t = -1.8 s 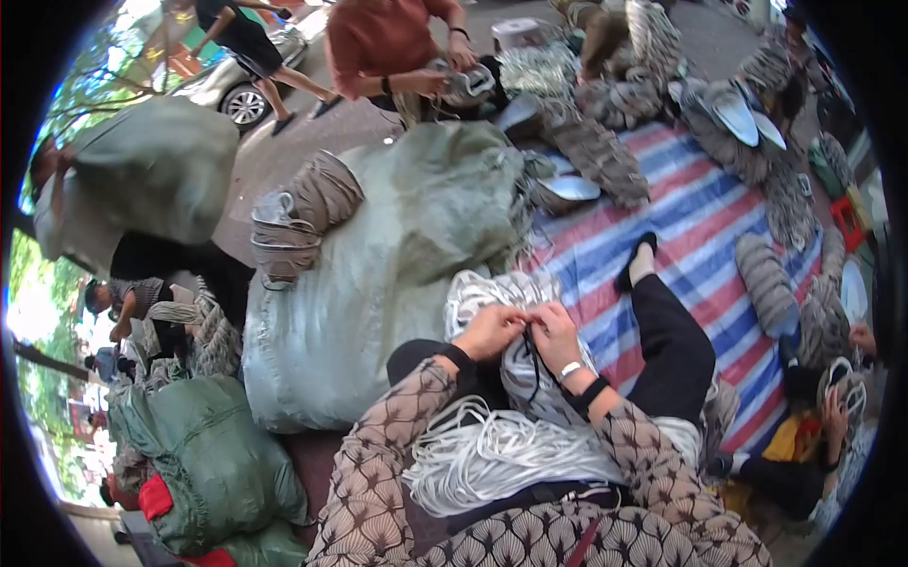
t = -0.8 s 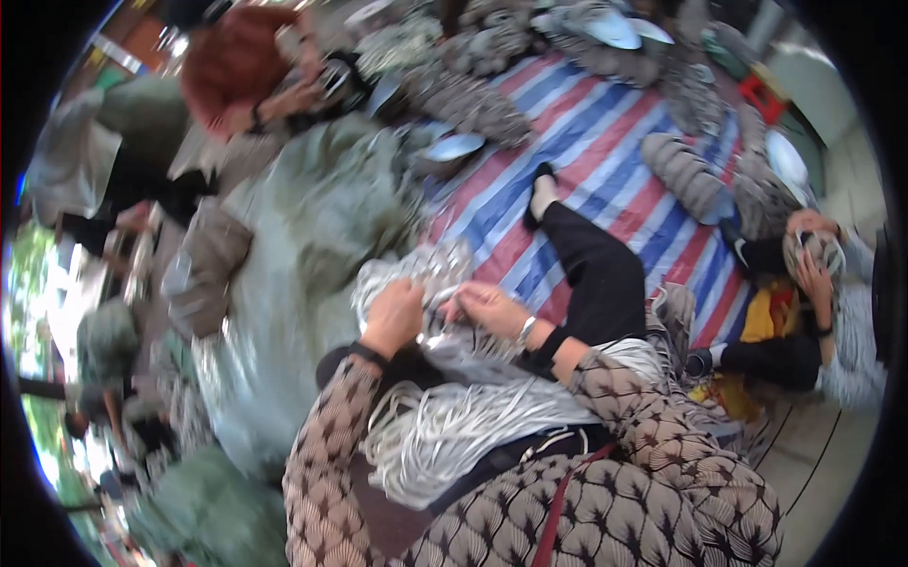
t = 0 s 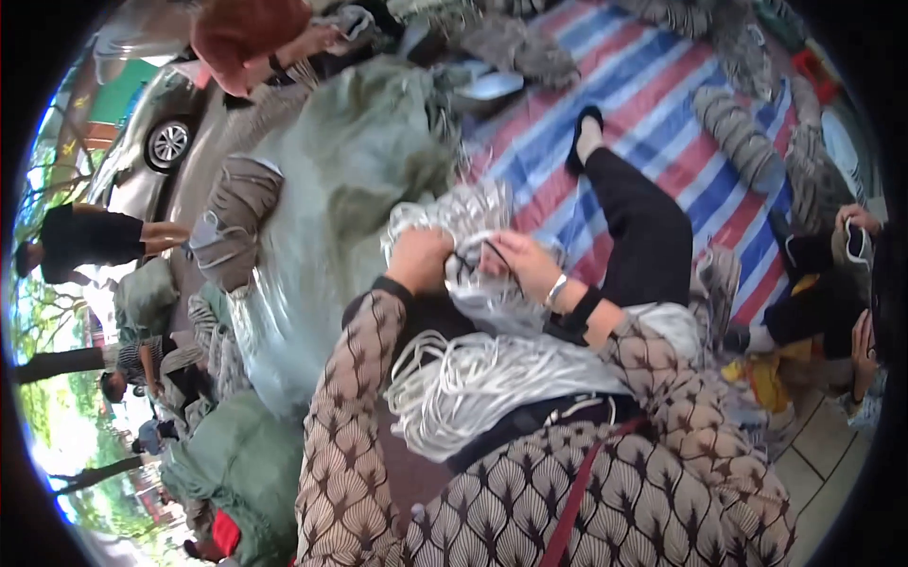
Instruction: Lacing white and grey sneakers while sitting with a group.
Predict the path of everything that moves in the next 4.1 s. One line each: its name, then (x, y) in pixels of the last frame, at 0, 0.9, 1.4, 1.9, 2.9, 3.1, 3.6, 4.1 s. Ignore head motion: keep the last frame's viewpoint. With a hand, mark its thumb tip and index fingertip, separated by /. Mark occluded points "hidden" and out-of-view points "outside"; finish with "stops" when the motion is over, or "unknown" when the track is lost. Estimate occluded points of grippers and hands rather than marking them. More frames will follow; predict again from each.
bundle of laced white sneaker uppers: (471, 255) (471, 255) (471, 255) (471, 255) (489, 237) (475, 235) (478, 242) (457, 261)
black tie cord: (480, 252) (483, 251) (484, 251) (503, 253) stops
left hand: (445, 260)/(442, 258) (436, 249)/(436, 244) (434, 254)/(437, 252) (357, 276)/(356, 256) (383, 335)/(387, 322) (402, 325)/(407, 312) (403, 330)/(401, 309) (402, 284)/(414, 251)
right hand: (487, 244)/(483, 258) (469, 260)/(467, 264) (617, 213)/(614, 202) (502, 216)/(497, 202) (431, 260)/(427, 243) (444, 262)/(440, 251) (428, 270)/(428, 264) (580, 249)/(586, 205)

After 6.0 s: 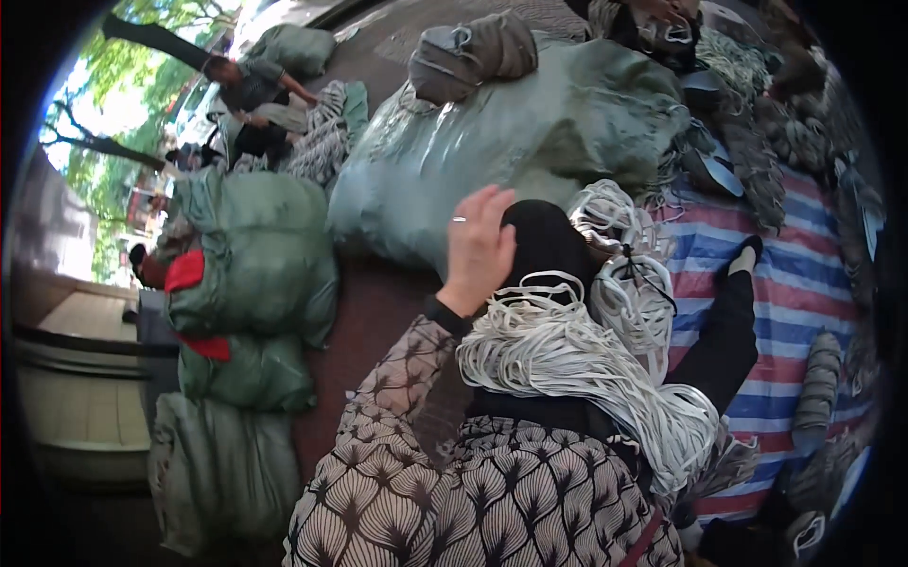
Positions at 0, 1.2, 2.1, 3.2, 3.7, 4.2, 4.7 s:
bundle of laced white sneaker uppers: (624, 269) (624, 269) (637, 258) (637, 246) (641, 254) (662, 284) (709, 250)
left hand: (507, 231)/(509, 194) (472, 327)/(464, 308) (513, 247)/(519, 219) (586, 216)/(585, 238) (592, 255)/(608, 282) (600, 268)/(619, 297) (637, 232)/(668, 259)
right hand: (781, 486)/(776, 484) (672, 271)/(681, 245) (677, 253)/(671, 247) (645, 258)/(645, 248) (640, 286)/(644, 274) (634, 297)/(643, 295) (682, 254)/(694, 266)

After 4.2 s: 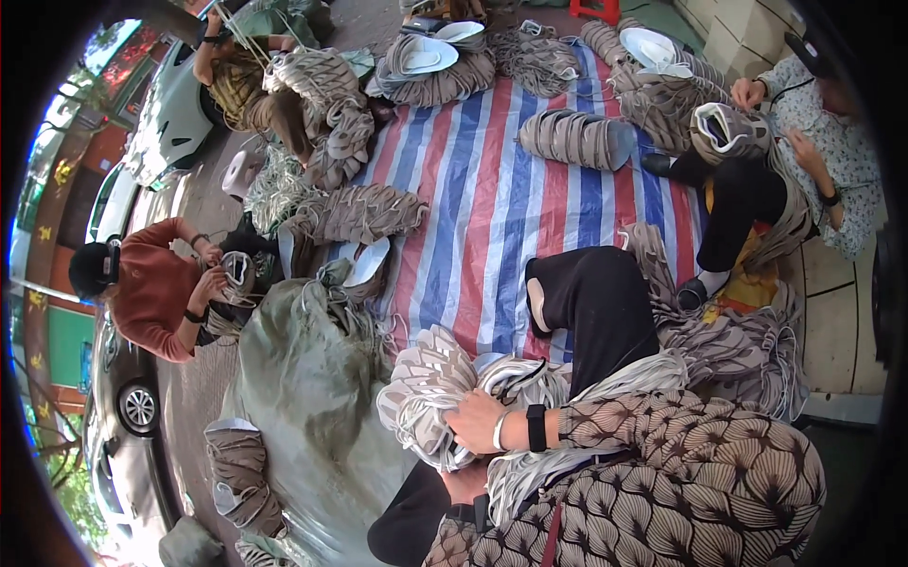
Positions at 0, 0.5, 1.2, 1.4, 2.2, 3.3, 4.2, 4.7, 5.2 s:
bundle of laced white sneaker uppers: (454, 393) (417, 375) (448, 128) (456, 145) stops
large green woven sack: (312, 411) (312, 411) (312, 411) (312, 411) (312, 411) (343, 454) (343, 456) (358, 461) (354, 452)
bundle of unlaced white and grey sneaker uppers: hidden hidden hidden hidden hidden hidden hidden (363, 435) (408, 437)
left hand: (437, 454)/(466, 432) (397, 456)/(423, 422) (464, 293)/(471, 292) (469, 372)/(471, 371) outside/(560, 557) (405, 437)/(389, 430) (380, 551)/(381, 534) (334, 556)/(317, 551) (354, 544)/(340, 546)
right hand: (461, 436)/(460, 424) (408, 452)/(420, 435) (458, 188)/(459, 183) (498, 229)/(497, 224) (454, 335)/(435, 331) (420, 313)/(405, 306) (400, 455)/(396, 454) (407, 429)/(405, 432) (433, 431)/(437, 428)

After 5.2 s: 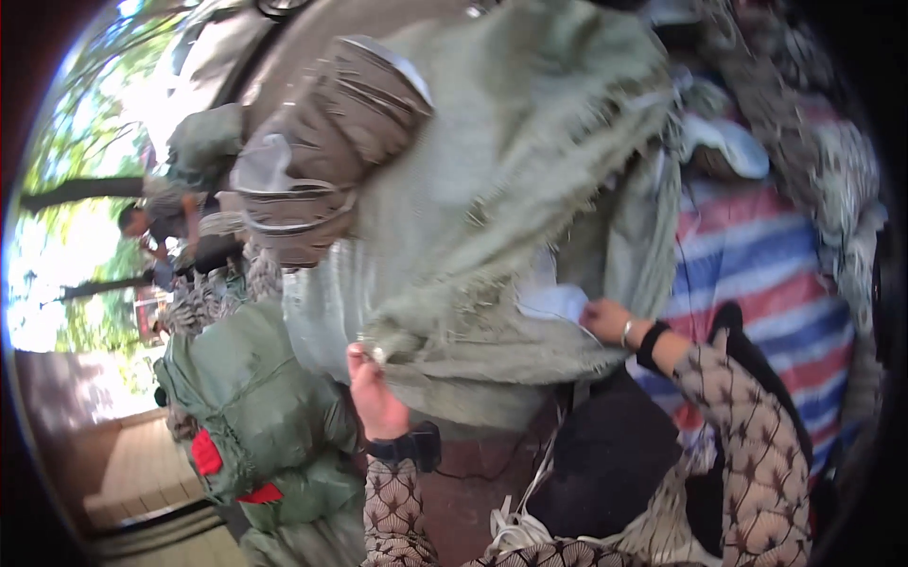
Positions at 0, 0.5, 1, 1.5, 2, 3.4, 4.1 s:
large green woven sack: (475, 227) (473, 205) (464, 186) (444, 222) (401, 226) (459, 244) (462, 255)
bundle of unlaced white and grey sneaker uppers: (550, 298) (547, 304) (545, 320) (540, 292) (527, 326) (533, 354) (542, 349)
left hand: (374, 366)/(356, 355) (384, 362)/(373, 345) (550, 229)/(546, 221) (496, 134)/(503, 94) (446, 381)/(471, 350) (463, 417)/(460, 412) (489, 416)/(486, 410)
right hand: (576, 327)/(579, 327) (570, 339)/(563, 328) (527, 378)/(512, 370) (544, 360)/(521, 347) (548, 406)/(535, 418) (569, 379)/(569, 370) (558, 292)/(554, 289)

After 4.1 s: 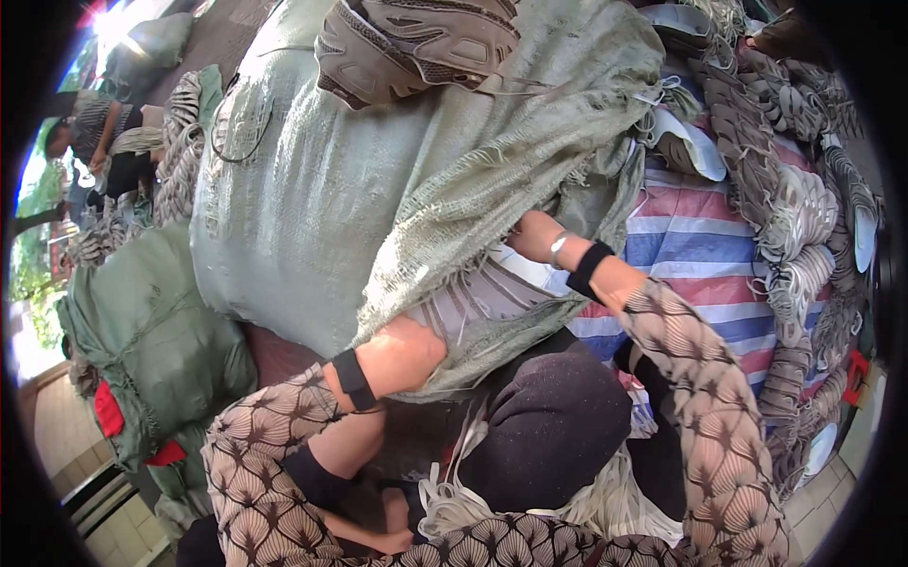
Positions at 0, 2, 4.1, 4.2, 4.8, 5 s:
large green woven sack: (390, 191) (404, 148) (442, 143) (436, 140) (425, 137) (432, 152)
bundle of unlaced white and grey sneaker uppers: (480, 295) (548, 261) (669, 295) (668, 293) (704, 269) (729, 263)
left hand: (418, 362)/(415, 356) (424, 258)/(412, 223) (664, 187)/(667, 179) (679, 185)/(685, 178) (522, 168)/(536, 144) (572, 261)/(591, 216)
right hand: (499, 240)/(493, 237) (596, 283)/(605, 275) (651, 352)/(656, 347) (640, 360)/(647, 354) (802, 309)/(797, 324) (842, 327)/(832, 344)

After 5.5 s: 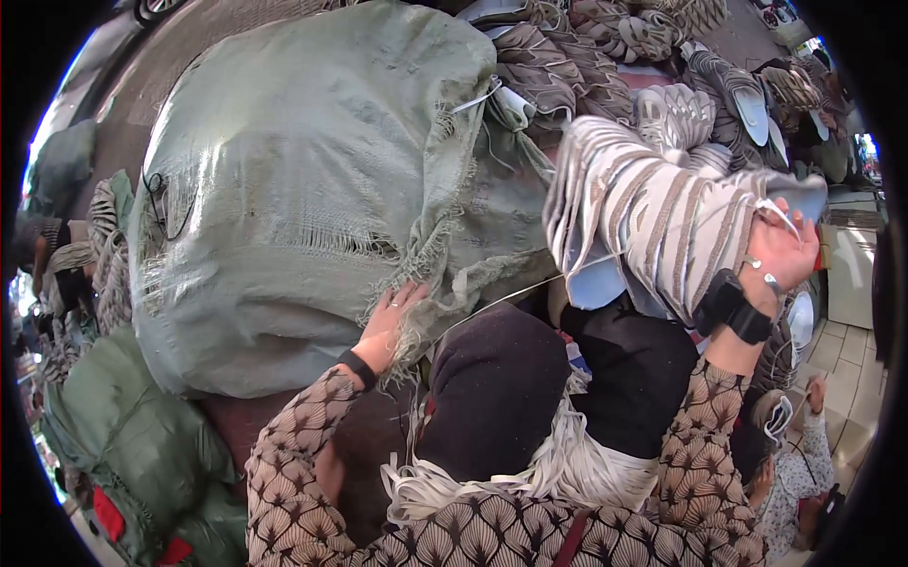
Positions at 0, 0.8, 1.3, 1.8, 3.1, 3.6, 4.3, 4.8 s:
large green woven sack: (319, 198) (283, 198) (295, 201) (300, 176) stops
bundle of unlaced white and grey sneaker uppers: (660, 227) (646, 186) (602, 207) (636, 182) (561, 242) (574, 248) (582, 215) (530, 205)
left hand: (413, 332)/(424, 300) (310, 345)/(308, 330) (189, 337)/(199, 330) (189, 370)/(183, 363) (499, 270)/(476, 255) (511, 295)/(472, 269) (475, 209)/(470, 181) (483, 263)/(456, 210)
right hand: (805, 222)/(793, 218) (736, 197)/(725, 187) (671, 181)/(654, 185) (778, 149)/(763, 133) (598, 262)/(587, 260) (609, 269)/(595, 270) (648, 245)/(626, 231) (505, 316)/(507, 304)

